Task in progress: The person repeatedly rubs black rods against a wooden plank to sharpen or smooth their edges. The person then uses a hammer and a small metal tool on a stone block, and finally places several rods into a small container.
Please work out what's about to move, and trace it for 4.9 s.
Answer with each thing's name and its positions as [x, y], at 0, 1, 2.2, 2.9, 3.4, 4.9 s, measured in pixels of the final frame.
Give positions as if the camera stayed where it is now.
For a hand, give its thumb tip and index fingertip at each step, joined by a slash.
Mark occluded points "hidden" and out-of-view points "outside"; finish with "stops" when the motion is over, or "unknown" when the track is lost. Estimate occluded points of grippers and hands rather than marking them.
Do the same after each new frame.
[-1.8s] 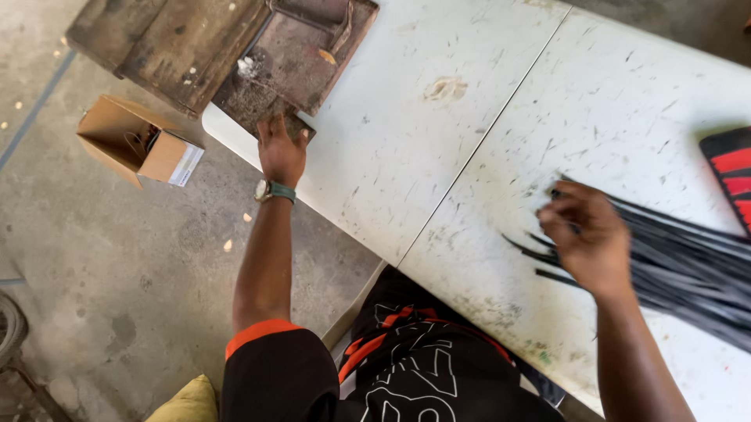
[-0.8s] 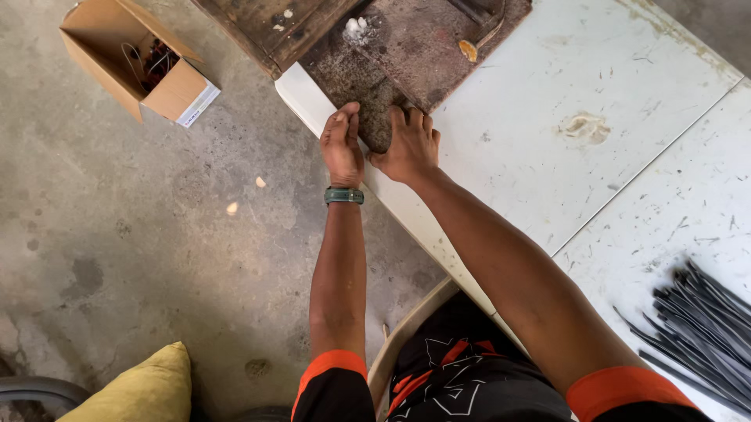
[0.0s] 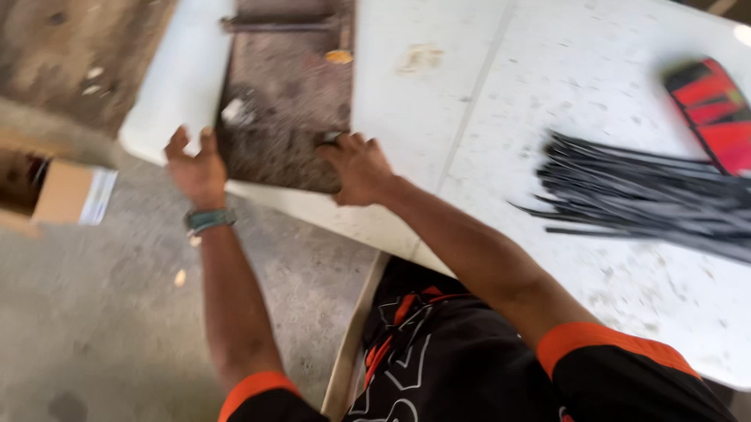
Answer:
notched dark metal base plate: [279, 158] [373, 245] [466, 233] [535, 231] [580, 245] [544, 292]
square rusty metal plate: [291, 73] [430, 163] [467, 179] [528, 204] [598, 247] [399, 237]
claw hammer: [287, 23] [374, 116] [386, 122] [430, 160] [488, 212] hidden
left hand: [208, 131]/[182, 132] [360, 259]/[361, 258] [401, 96]/[396, 93] [432, 164]/[419, 155] [533, 116]/[530, 107] [487, 129]/[470, 138]
right hand: [337, 204]/[322, 150] [501, 312]/[482, 261] [434, 308]/[424, 288] [554, 344]/[550, 332] [631, 339]/[664, 314] outside

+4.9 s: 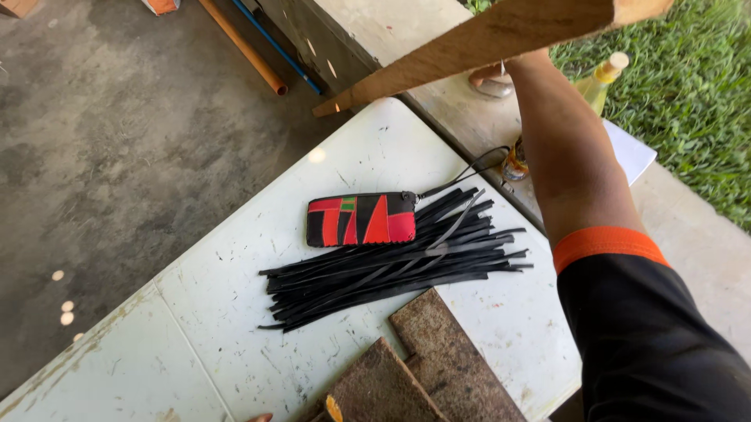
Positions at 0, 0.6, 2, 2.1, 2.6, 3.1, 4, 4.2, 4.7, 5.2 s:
clear plastic jar of tools: [493, 80] [473, 160] [590, 355] stops
round white lid: hidden [474, 158] outside outside outside outside stops
black metal punch: hidden hidden hidden hidden hidden [579, 312] [540, 330] [504, 350] [496, 389] [488, 408]
left hand: [280, 395]/[284, 403] [247, 419]/[259, 400] [565, 369]/[554, 298] [569, 348]/[568, 317] [580, 334]/[573, 334] [566, 332]/[559, 305] [532, 333]/[537, 318] [497, 356]/[499, 341] [487, 394]/[487, 373] [487, 391]/[490, 380]
right hand: [474, 74]/[493, 28] [460, 179]/[462, 110] outside/[663, 334] outside/[660, 338] outside/[653, 346] [656, 421]/[680, 345] [649, 393]/[653, 367] [678, 363]/[680, 353] [606, 366]/[600, 358] [583, 358]/[588, 354]

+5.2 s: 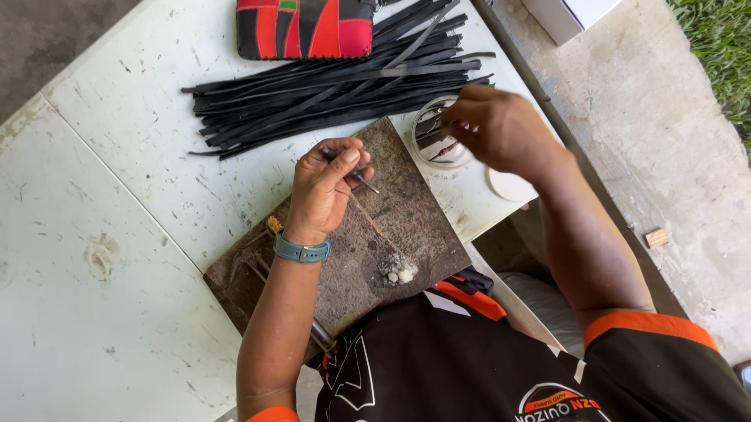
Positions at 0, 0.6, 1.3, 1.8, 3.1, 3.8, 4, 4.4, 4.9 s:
black metal punch: [351, 171] [383, 171] [417, 172] [353, 182] [357, 186] [424, 133] [423, 133] [420, 133] [371, 119]
thin flat metal tool: hidden hidden hidden hidden [433, 150] [508, 79] [511, 94] [518, 113] [429, 135]
left hand: [351, 155]/[355, 147] [419, 165]/[415, 155] [451, 173]/[441, 152] [380, 177]/[374, 158] [389, 182]/[385, 165] [446, 126]/[437, 122] [453, 132]/[444, 122] [435, 135]/[437, 121] [360, 95]/[361, 92]
right hand: [441, 126]/[447, 125] [448, 148]/[456, 136] [473, 134]/[471, 120] [452, 143]/[451, 115] [442, 141]/[433, 122] [491, 94]/[474, 89] [500, 96]/[492, 93] [495, 106]/[496, 94] [410, 142]/[418, 136]

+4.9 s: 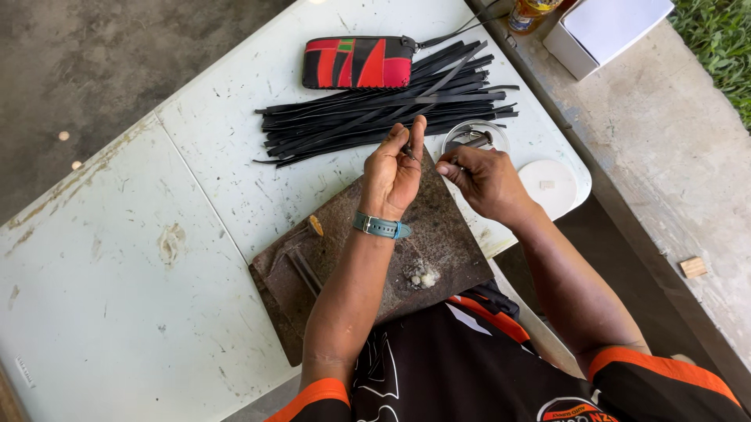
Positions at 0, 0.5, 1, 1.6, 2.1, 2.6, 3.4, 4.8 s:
black metal punch: [407, 151] [401, 148] [484, 119] [444, 146] [410, 169] [377, 184] hidden hidden
thin flat metal tool: [455, 166] [456, 162] [544, 151] [479, 168] hidden hidden hidden hidden
left hand: [401, 130]/[401, 128] [403, 128]/[405, 128] [496, 133]/[499, 119] [464, 121]/[468, 108] [435, 165]/[430, 159] [398, 176]/[394, 172] [456, 173]/[453, 152] [459, 142]/[445, 127]
right hand: [437, 170]/[446, 167] [439, 163]/[444, 157] [529, 151]/[543, 145] [487, 170]/[489, 165] [464, 169]/[466, 175] [458, 170]/[463, 168] [484, 138]/[452, 116] [555, 178]/[578, 163]

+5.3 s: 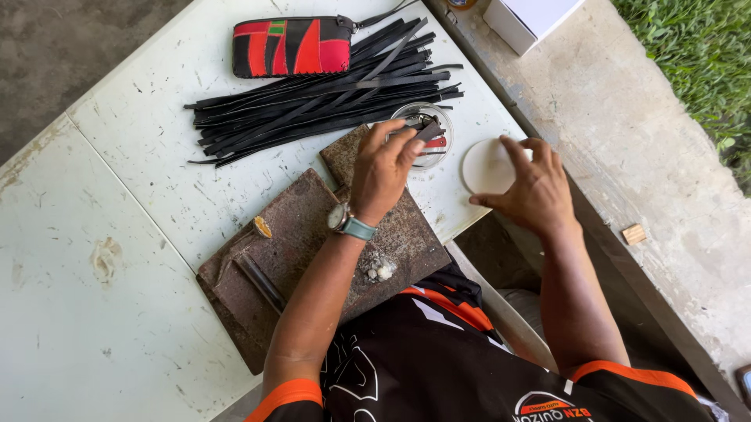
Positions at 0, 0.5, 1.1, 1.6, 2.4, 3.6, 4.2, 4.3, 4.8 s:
square rusty metal plate: [296, 252] [296, 252] [296, 252] [296, 252] [296, 252] [296, 252] [296, 246] [314, 239] [324, 255]
claw hammer: [261, 281] [261, 281] [261, 281] [261, 281] [261, 281] [261, 281] [267, 280] [284, 269] [290, 278]
clear plastic jar of tools: [424, 135] [424, 135] [410, 141] [378, 159] [388, 138] [566, 77] stops
round white lid: [490, 169] [407, 134] [402, 136] [377, 152] [403, 136] [588, 55] stops
left hand: [418, 146]/[409, 133] [365, 130]/[371, 121] [378, 139]/[388, 138] [342, 124]/[392, 120] [362, 115]/[379, 90] [199, 283]/[164, 279] [251, 282]/[213, 277] [264, 277]/[227, 272] [230, 299]/[227, 284]
right hand: [474, 204]/[509, 141] [420, 172]/[422, 96] [405, 181]/[402, 108] [384, 208]/[374, 117] [384, 181]/[405, 93] [553, 128]/[583, 117] [389, 237]/[377, 207] [402, 226]/[383, 205] [344, 234]/[321, 238]

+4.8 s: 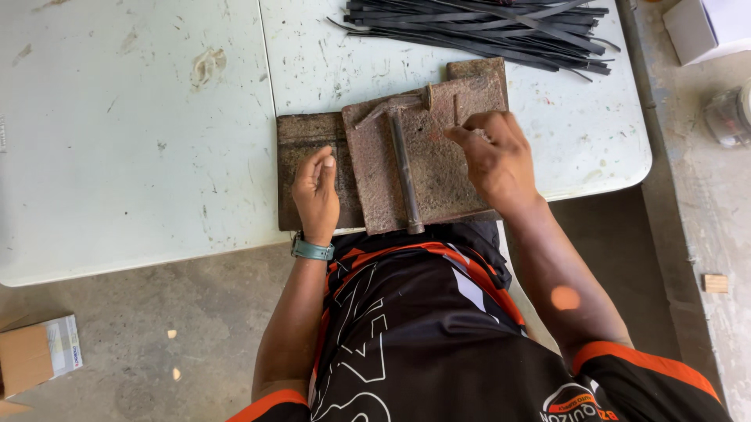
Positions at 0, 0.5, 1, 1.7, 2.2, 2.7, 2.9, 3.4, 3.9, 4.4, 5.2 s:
claw hammer: [402, 162] [390, 152] [586, 116] [557, 122] stops
rusty metal punch: [455, 111] [450, 133] stops
red and black zip pouch: outside outside outside outside outside [311, 23] [300, 29] [317, 84] [308, 87] [308, 110] [306, 115]
left hand: [331, 163]/[330, 152] [351, 170]/[344, 161] [438, 168]/[433, 135] outside outside [305, 10]/[323, 2] [291, 25]/[308, 16] [297, 64]/[309, 48] [293, 72]/[308, 61] [293, 91]/[307, 81] [291, 98]/[305, 88]
right hand: [474, 142]/[454, 135] [391, 192]/[391, 124] [572, 156]/[588, 88] [562, 135]/[577, 98] [505, 25]/outside [439, 56]/[430, 42] [426, 51]/[423, 38] [434, 60]/[434, 49] [422, 73]/[424, 56] [421, 71]/[421, 64] [422, 71]/[416, 65]

